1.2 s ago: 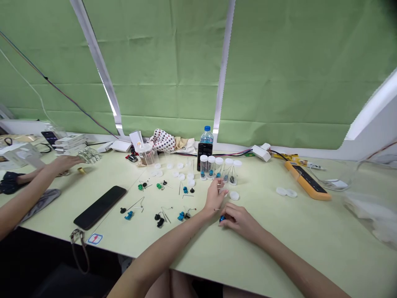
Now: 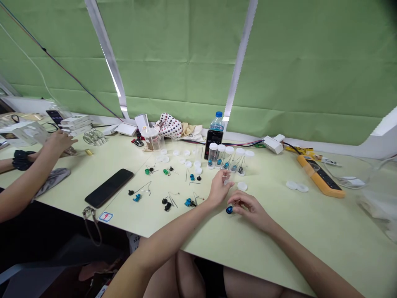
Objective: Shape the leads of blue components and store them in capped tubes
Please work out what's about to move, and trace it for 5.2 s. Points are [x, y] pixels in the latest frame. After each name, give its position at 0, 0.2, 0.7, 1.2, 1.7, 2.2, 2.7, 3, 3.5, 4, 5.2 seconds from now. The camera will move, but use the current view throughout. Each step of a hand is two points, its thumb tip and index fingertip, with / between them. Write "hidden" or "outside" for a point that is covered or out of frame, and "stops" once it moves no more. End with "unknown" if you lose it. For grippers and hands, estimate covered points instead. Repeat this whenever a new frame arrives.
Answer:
clear plastic tube: [226, 177] [226, 178] [226, 177] [226, 178] [229, 180] [230, 181] [235, 180] [239, 181] [239, 181] [241, 186] [239, 186]
blue components with wire leads: [230, 209] [233, 212] [229, 211] [228, 210] [229, 210] [231, 211] [235, 204] [250, 190] [257, 181] [251, 185] [249, 183]
left hand: [233, 184]/[230, 174] [234, 184]/[231, 174] [233, 184]/[231, 174] [234, 185]/[231, 174] [233, 188]/[231, 176] [234, 186]/[231, 177] [231, 187]/[233, 177] [228, 187]/[233, 177] [233, 188]/[236, 178] [239, 193]/[241, 183] [238, 191]/[238, 181]
right hand: [234, 207]/[229, 206] [235, 203]/[231, 205] [236, 203]/[232, 202] [235, 203]/[231, 199] [235, 202]/[230, 200] [236, 203]/[229, 202] [246, 193]/[243, 195] [268, 181]/[267, 179] [278, 182]/[280, 181] [269, 181]/[270, 179] [273, 180]/[269, 178]

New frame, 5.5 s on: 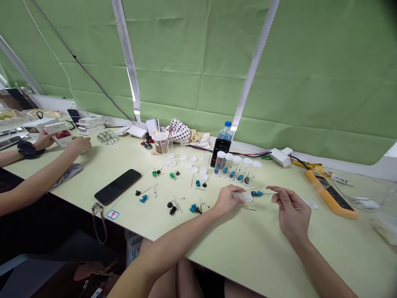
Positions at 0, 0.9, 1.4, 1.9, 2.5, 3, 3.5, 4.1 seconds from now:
blue components with wire leads: [257, 194] [257, 194] [246, 195] [242, 192] [253, 194] [260, 193] [256, 194] [256, 195]
right hand: [282, 193]/[276, 191] [282, 192]/[280, 185] [271, 193]/[267, 189] [263, 194]/[261, 184] [277, 191]/[273, 190] [279, 191]/[278, 187] [277, 191]/[271, 187] [277, 192]/[272, 191]

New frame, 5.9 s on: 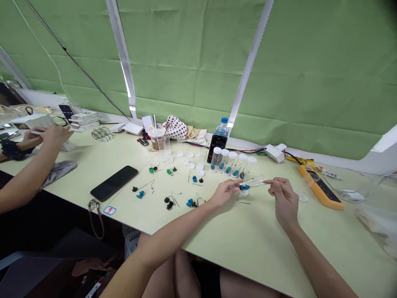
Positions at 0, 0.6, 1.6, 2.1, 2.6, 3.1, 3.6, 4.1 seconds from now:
clear plastic tube: [249, 184] [250, 187] [235, 181] [242, 181] [244, 187] [238, 185] [241, 186] [247, 186]
blue components with wire leads: hidden [238, 188] [230, 184] [231, 184] [234, 187] stops
white tube cap: [244, 193] [244, 193] [244, 193] [244, 193] [244, 193] [244, 192] [256, 185] [264, 182]
small bent metal pin: [245, 203] [245, 203] [243, 201] [264, 179] [259, 187] hidden hidden hidden
left hand: [240, 189]/[244, 181] [237, 189]/[244, 183] [238, 188]/[234, 180] [236, 190]/[237, 180] [238, 193]/[241, 182] [239, 190]/[237, 181] [241, 194]/[238, 184] [240, 195]/[242, 185]

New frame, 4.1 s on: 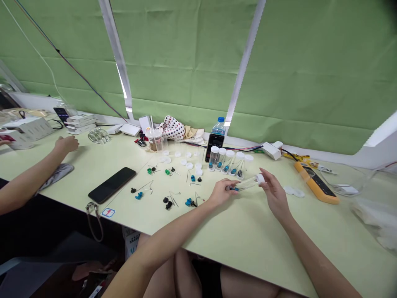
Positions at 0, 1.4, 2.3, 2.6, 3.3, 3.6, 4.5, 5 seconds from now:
clear plastic tube: [244, 184] [251, 189] [249, 190] [254, 185] [256, 170] stops
blue components with wire leads: [233, 188] [242, 197] [242, 193] [243, 192] [252, 176] stops
white tube cap: [261, 179] [261, 183] [261, 188] [265, 181] [262, 159] stops
left hand: [238, 193]/[240, 183] [243, 200]/[248, 194] [237, 195]/[243, 189] [243, 196]/[248, 186] [242, 197]/[243, 189] [243, 198]/[243, 194] [244, 209]/[245, 207] [254, 226]/[260, 206]
right hand: [264, 182]/[261, 170] [265, 186]/[255, 175] [261, 190]/[259, 186] [261, 186]/[258, 177] [255, 172]/[257, 166] [258, 176]/[258, 169] unknown

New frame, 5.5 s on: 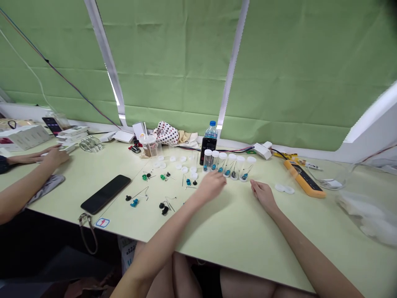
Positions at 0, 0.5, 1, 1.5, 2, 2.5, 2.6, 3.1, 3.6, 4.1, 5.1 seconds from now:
blue and black components with wire leads: [191, 182] [191, 182] [191, 183] [195, 185] [217, 194] [234, 211] stops
clear tube with white cap: [281, 185] [281, 185] [281, 185] [281, 185] [281, 185] [281, 185] [281, 185] [281, 185] [281, 185] [283, 183] [243, 194]
left hand: [225, 185]/[226, 187] [186, 182]/[190, 178] [186, 188]/[190, 179] [192, 189]/[193, 186] [217, 201]/[215, 196] [234, 220]/[235, 211] [234, 221]/[236, 208] [206, 204]/[206, 194] [204, 192]/[204, 183] [225, 194]/[230, 191] [170, 195]/[170, 197]
right hand: [252, 181]/[255, 193] [249, 182]/[252, 193] [219, 192]/[217, 186] [195, 189]/[193, 184] [219, 198]/[216, 195] [236, 215]/[234, 212] [235, 215]/[233, 212] [236, 216]/[233, 211] [257, 193]/[255, 190] [280, 180]/[287, 178] [257, 189]/[248, 186]

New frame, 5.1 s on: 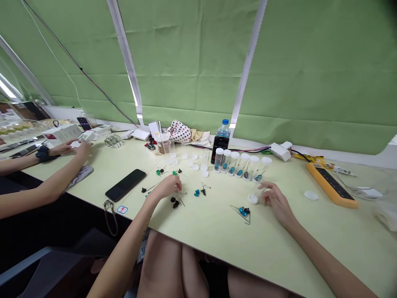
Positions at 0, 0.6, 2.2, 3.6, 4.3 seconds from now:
small bent metal pin: [207, 185] [207, 185] [207, 185] [209, 187] [240, 194]
left hand: [181, 190]/[181, 192] [181, 191]/[182, 191] [193, 193]/[198, 187] [206, 187]/[207, 189] [239, 193]/[241, 192]

